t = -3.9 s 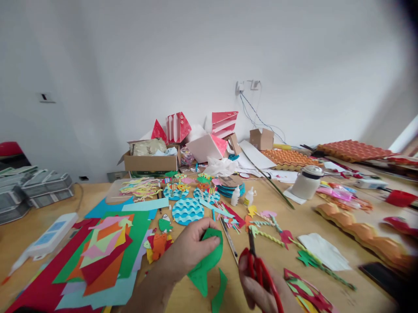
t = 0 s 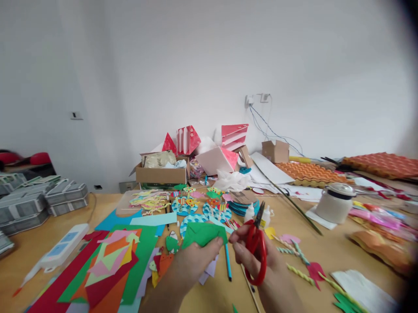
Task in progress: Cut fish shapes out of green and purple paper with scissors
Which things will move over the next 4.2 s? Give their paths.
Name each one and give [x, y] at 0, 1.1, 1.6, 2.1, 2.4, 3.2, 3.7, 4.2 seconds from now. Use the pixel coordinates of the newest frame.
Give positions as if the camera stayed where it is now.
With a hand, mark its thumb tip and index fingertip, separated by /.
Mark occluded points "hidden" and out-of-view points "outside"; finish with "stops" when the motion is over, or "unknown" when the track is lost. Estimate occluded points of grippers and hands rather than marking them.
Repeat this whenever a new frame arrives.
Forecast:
green paper with fish outline: [203, 234] [193, 213] stops
red-handled scissors: [255, 242] [230, 257] [221, 261] [221, 261] [222, 260] [219, 259] [219, 257] [219, 255]
left hand: [218, 236]/[219, 255] [207, 221]/[206, 229] [206, 220]/[206, 230] stops
right hand: [234, 239]/[235, 235] [220, 247]/[218, 269] [210, 255]/[208, 276] [210, 257]/[212, 281] [211, 255]/[211, 280] stops

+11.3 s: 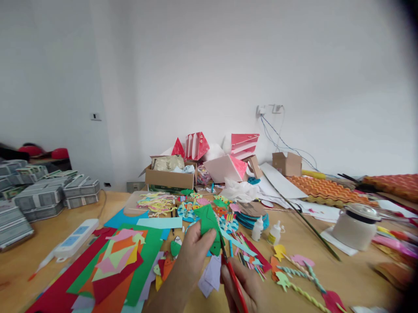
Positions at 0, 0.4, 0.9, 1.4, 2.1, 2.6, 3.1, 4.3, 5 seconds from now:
green paper with fish outline: [209, 223] [210, 225] [210, 224] [211, 227] [210, 228] [213, 232] [212, 232] [213, 235] [214, 238]
left hand: [218, 229]/[219, 234] [219, 232]/[225, 231] [219, 230]/[222, 229] [220, 233]/[220, 234] [217, 230]/[215, 234] [219, 232]/[208, 241] stops

